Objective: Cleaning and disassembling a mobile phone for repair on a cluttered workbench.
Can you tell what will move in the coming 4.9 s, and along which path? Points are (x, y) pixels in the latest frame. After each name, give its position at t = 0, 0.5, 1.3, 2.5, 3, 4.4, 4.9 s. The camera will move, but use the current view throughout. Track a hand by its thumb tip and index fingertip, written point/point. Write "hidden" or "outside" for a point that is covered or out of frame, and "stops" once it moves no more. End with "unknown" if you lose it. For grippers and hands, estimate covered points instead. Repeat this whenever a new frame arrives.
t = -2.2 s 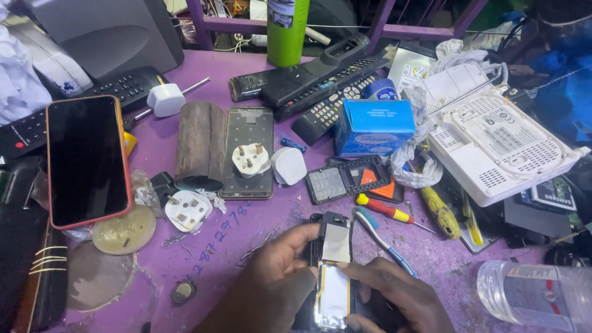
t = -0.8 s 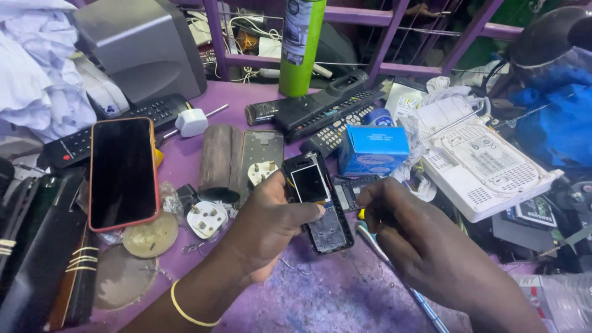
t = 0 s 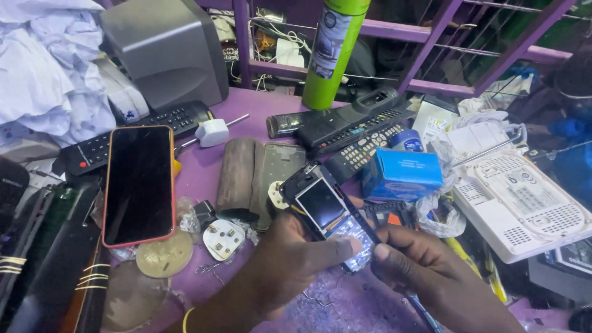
opened black keypad phone: (331, 217) (318, 202) (318, 209) (322, 216) (328, 224) (330, 216) (338, 221)
silvery keypad dome sheet: (352, 243) (346, 215) (349, 219) (352, 226) (355, 229) (350, 230) (360, 242)
left hand: (358, 241)/(362, 209) (348, 218)/(338, 179) (351, 227)/(342, 187) (356, 233)/(347, 194) (356, 234)/(351, 204) (355, 239)/(357, 216) (365, 267)/(364, 221)
right hand: (374, 249)/(369, 269) (386, 250)/(366, 245) (368, 248)/(364, 254) (363, 241)/(368, 252) (360, 241)/(372, 259) (365, 249)/(363, 249) (393, 239)/(374, 231)

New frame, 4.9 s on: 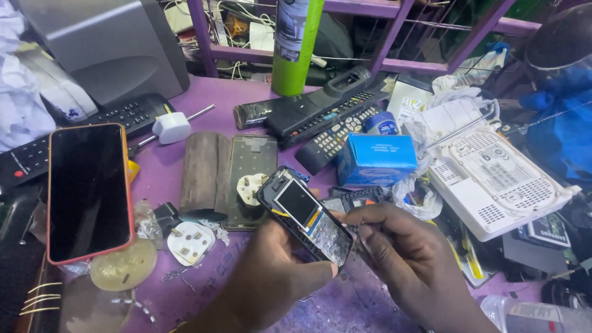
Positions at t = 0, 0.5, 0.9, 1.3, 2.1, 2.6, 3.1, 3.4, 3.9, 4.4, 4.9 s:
opened black keypad phone: (307, 218) (301, 215) (301, 213) (302, 215) (314, 220) (310, 219) (318, 223) (318, 227) (325, 234) stops
silvery keypad dome sheet: (331, 240) (321, 234) (319, 232) (319, 233) (325, 241) (321, 238) (327, 247) (329, 249) (340, 257) (344, 258) (345, 255)
left hand: (336, 266)/(336, 216) (331, 259)/(334, 223) (331, 258)/(331, 229) (329, 258)/(335, 223) (334, 273)/(337, 231) (329, 265)/(333, 222) (339, 271)/(344, 219) (347, 268)/(344, 224) (342, 279)/(347, 229) (325, 287)/(340, 248) (328, 283)/(352, 233)
right hand: (364, 234)/(345, 226) (341, 274)/(329, 239) (337, 273)/(327, 243) (337, 274)/(329, 249) (340, 260)/(336, 253) (338, 277)/(333, 254) (340, 261)/(334, 260) (345, 260)/(338, 251) (355, 262)/(347, 246) (360, 258)/(350, 245) (364, 256)/(354, 243)

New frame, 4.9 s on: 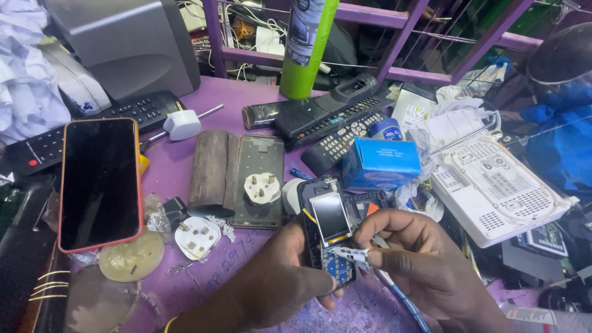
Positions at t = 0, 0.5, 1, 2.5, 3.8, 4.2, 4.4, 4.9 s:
opened black keypad phone: (328, 233) (328, 234) (326, 232) (298, 207) (319, 213) (326, 208) (323, 209) (327, 214)
silvery keypad dome sheet: (350, 254) (362, 255) (361, 243) (340, 218) stops
left hand: (333, 281)/(357, 234) (335, 281)/(358, 252) (339, 276)/(351, 245) (303, 207)/(323, 207) (323, 213)/(338, 200) (325, 222)/(339, 204) (312, 213)/(324, 200) (311, 213)/(347, 230)
right hand: (369, 256)/(359, 243) (380, 257)/(367, 239) (382, 252)/(372, 231) (352, 241)/(350, 223) (360, 261)/(346, 235) (350, 263)/(342, 235) (350, 263)/(336, 238) (347, 260)/(341, 230)

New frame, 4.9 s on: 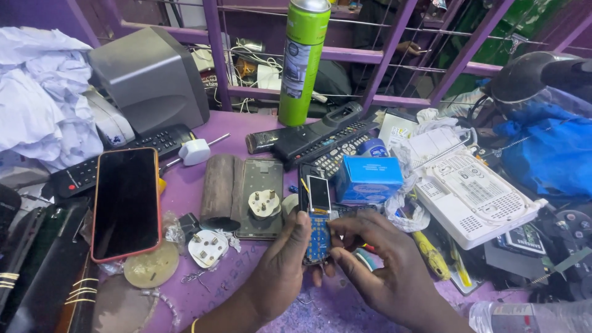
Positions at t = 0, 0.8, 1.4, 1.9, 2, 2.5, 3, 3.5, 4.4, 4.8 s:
opened black keypad phone: (316, 215) (325, 221) (326, 222) (304, 209) (299, 206) (300, 202) (307, 209) (297, 210) (301, 215) (303, 214)
left hand: (303, 215)/(336, 231) (318, 233)/(325, 197) (322, 237)/(331, 203) (293, 217)/(326, 226) (287, 214)/(323, 219) (295, 216)/(326, 207) (308, 227)/(330, 214) (322, 230)/(327, 213) (330, 231)/(350, 216) (342, 243)/(347, 206)
right hand: (333, 250)/(328, 227) (326, 255)/(330, 237) (322, 257)/(331, 239) (361, 235)/(346, 219) (350, 252)/(348, 226) (336, 264)/(340, 263) (336, 264)/(340, 273) (346, 256)/(353, 269) (352, 261)/(364, 269) (355, 264)/(371, 274)

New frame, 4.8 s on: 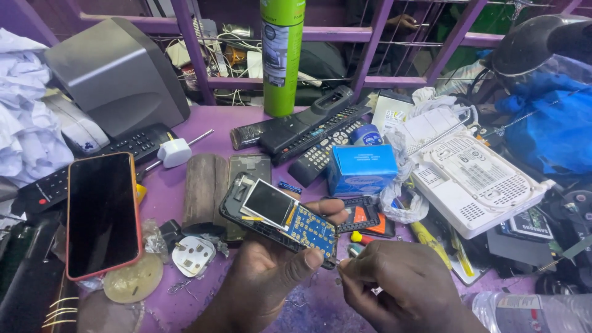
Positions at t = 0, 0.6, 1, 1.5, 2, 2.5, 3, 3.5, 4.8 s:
opened black keypad phone: (280, 219) (282, 246) (283, 244) (289, 244) (295, 245) (298, 252) (298, 248) (297, 245) (300, 243)
left hand: (320, 253)/(329, 206) (332, 276)/(298, 216) (337, 274)/(299, 218) (337, 271)/(306, 219) (341, 271)/(312, 217) (341, 277)/(320, 223) (338, 280)/(322, 228) (335, 278)/(326, 222) (336, 286)/(327, 236)
right hand: (340, 270)/(357, 281) (339, 267)/(351, 273) (343, 261)/(358, 274) (383, 225)/(373, 217) (353, 235)/(346, 228) (350, 239)/(355, 247) (347, 241)/(353, 252) (349, 235)/(354, 245) (326, 277)/(332, 247)

